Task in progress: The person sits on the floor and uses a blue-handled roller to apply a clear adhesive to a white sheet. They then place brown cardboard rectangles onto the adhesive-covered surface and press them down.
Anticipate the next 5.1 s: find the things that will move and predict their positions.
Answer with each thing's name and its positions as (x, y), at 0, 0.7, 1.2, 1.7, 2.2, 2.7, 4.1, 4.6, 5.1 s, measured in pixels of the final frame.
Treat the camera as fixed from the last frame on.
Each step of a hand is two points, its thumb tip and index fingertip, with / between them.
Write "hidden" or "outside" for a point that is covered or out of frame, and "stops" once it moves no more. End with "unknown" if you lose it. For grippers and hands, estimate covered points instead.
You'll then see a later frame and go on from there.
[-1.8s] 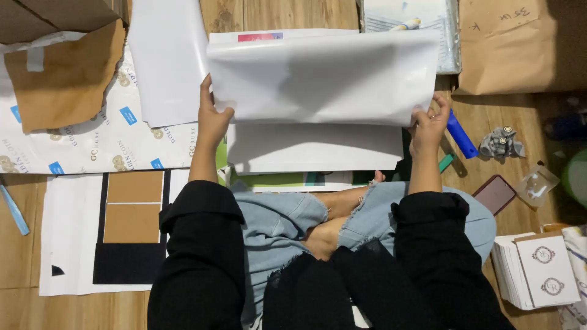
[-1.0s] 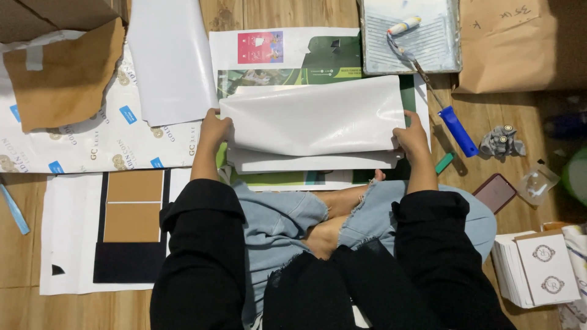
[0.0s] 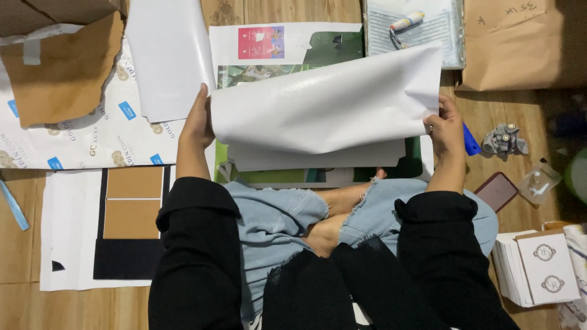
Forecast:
glossy folded white paper sheet: (326, 103) (366, 105) (345, 95) (336, 101) (333, 110) (344, 107) (299, 100) (287, 109) (265, 9)
left hand: (204, 76)/(220, 91) (203, 85)/(238, 108) (207, 84)/(224, 84) (258, 117)/(254, 90) (259, 107)/(259, 84) (262, 97)/(262, 85) (237, 114)/(225, 67) (185, 119)/(182, 109) (166, 33)/(161, 36)
right hand: (427, 122)/(432, 95) (460, 115)/(474, 94) (458, 106)/(460, 93) (385, 110)/(413, 87) (381, 116)/(400, 96) (382, 120)/(399, 106) (444, 110)/(421, 110) (379, 94)/(388, 90) (356, 15)/(368, 9)

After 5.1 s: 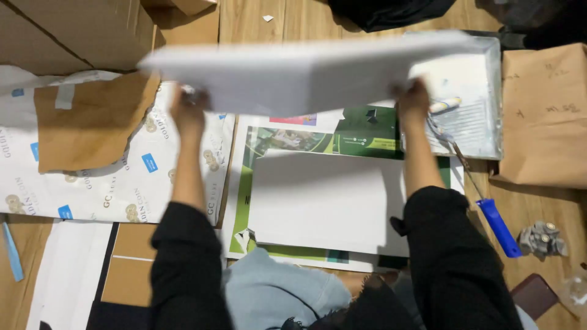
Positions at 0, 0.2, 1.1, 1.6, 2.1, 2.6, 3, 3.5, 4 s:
glossy folded white paper sheet: (303, 75) (297, 108) stops
blue-handled paint roller: (475, 186) (475, 186) (475, 186) (475, 186) (488, 176) (516, 204) (480, 164) (460, 151) (477, 165)
left hand: (201, 91)/(196, 92) (221, 134)/(215, 128) (253, 160)/(236, 150) (268, 199)/(247, 188) (261, 201)/(243, 182) (272, 205)/(258, 178) (277, 208)/(261, 184) stops
right hand: (394, 89)/(406, 84) (373, 130)/(381, 124) (412, 166)/(416, 159) (443, 194)/(449, 201) (538, 204)/(512, 206) (528, 223)/(535, 213) (477, 186)/(481, 183) (452, 172)/(455, 170) (471, 184)/(476, 182)

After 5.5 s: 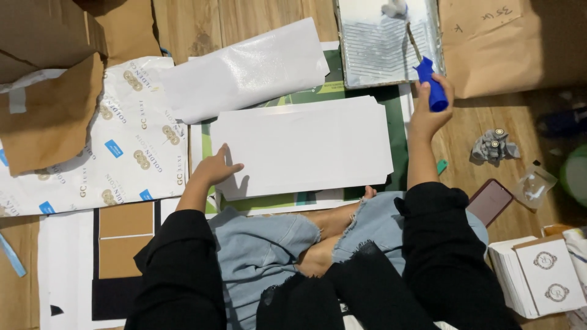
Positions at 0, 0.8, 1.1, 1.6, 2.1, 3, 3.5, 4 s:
blue-handled paint roller: (420, 60) (381, 75) (372, 89) (360, 102) (352, 110) (355, 111) (357, 103) (355, 106)
left hand: (245, 166)/(225, 148) (247, 162)/(227, 145) (231, 155)/(218, 134) (248, 161)/(260, 142) (252, 171)/(261, 143) (226, 162)/(220, 143) (225, 171)/(234, 139) (228, 168)/(229, 137)
right hand: (426, 83)/(433, 77) (375, 107)/(379, 100) (369, 119)/(374, 113) (345, 139)/(353, 127) (341, 166)/(333, 135) (363, 134)/(361, 110) (348, 156)/(336, 139) (347, 156)/(335, 138)

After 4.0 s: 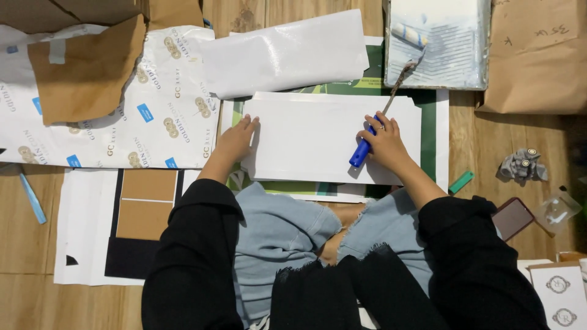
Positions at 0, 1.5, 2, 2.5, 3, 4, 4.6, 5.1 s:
blue-handled paint roller: (386, 106) (388, 107) (438, 97) (426, 79) (457, 126) (396, 124) (309, 74) (478, 97)
left hand: (251, 150)/(256, 120) (248, 150)/(254, 120) (250, 158)/(242, 127) (247, 156)/(263, 130) (246, 159)/(263, 129) (237, 153)/(256, 111) (246, 156)/(236, 105) (247, 156)/(238, 103)
right hand: (370, 155)/(360, 136) (371, 155)/(360, 135) (429, 113)/(435, 112) (403, 105)/(414, 105) (556, 146)/(538, 145) (425, 87)/(444, 79) (322, 37)/(336, 41) (538, 48)/(535, 75)

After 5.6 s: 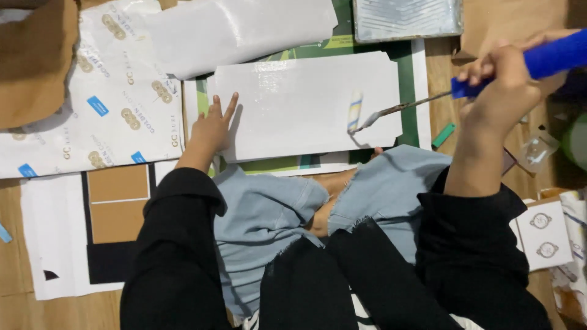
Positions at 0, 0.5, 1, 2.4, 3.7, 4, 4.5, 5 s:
blue-handled paint roller: (454, 92) (440, 132) (473, 127) (372, 138) (291, 96) (262, 104) (254, 81) (297, 106)
left hand: (214, 133)/(235, 94) (215, 132)/(235, 101) (204, 134)/(234, 102) (212, 135)/(203, 101) (130, 123)/(123, 122) (116, 49)/(104, 50) (156, 84)/(142, 86) (186, 98)/(193, 113)
right hand: (490, 49)/(523, 48) (472, 101)/(489, 115) (521, 99)/(524, 117) (390, 108)/(412, 111) (303, 58)/(325, 62) (272, 74)/(287, 72) (261, 42)/(284, 45) (310, 67)/(326, 74)

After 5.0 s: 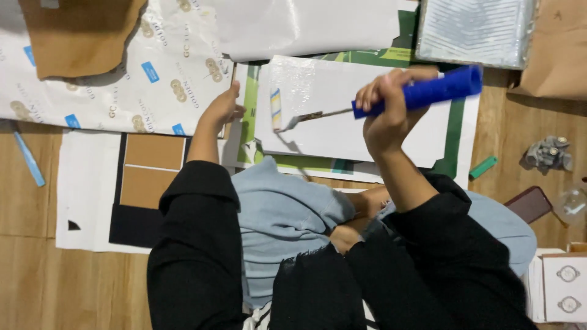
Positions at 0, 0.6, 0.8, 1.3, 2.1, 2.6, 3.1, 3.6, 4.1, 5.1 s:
blue-handled paint roller: (362, 108) (458, 151) (449, 158) (561, 183) (576, 190) (569, 189) (578, 147) (569, 91) (573, 123) (581, 179)
left hand: (237, 80)/(237, 96) (257, 89)/(247, 98) (259, 91)/(248, 98) (261, 92)/(252, 98) (270, 99)/(253, 97) (269, 101)/(252, 97) (269, 95)/(254, 94) (259, 84)/(246, 84) (253, 85)/(241, 87) (255, 88)/(241, 88)
right hand: (386, 73)/(401, 82) (499, 136)/(517, 136) (479, 140)/(499, 143) outside outside outside outside outside unknown

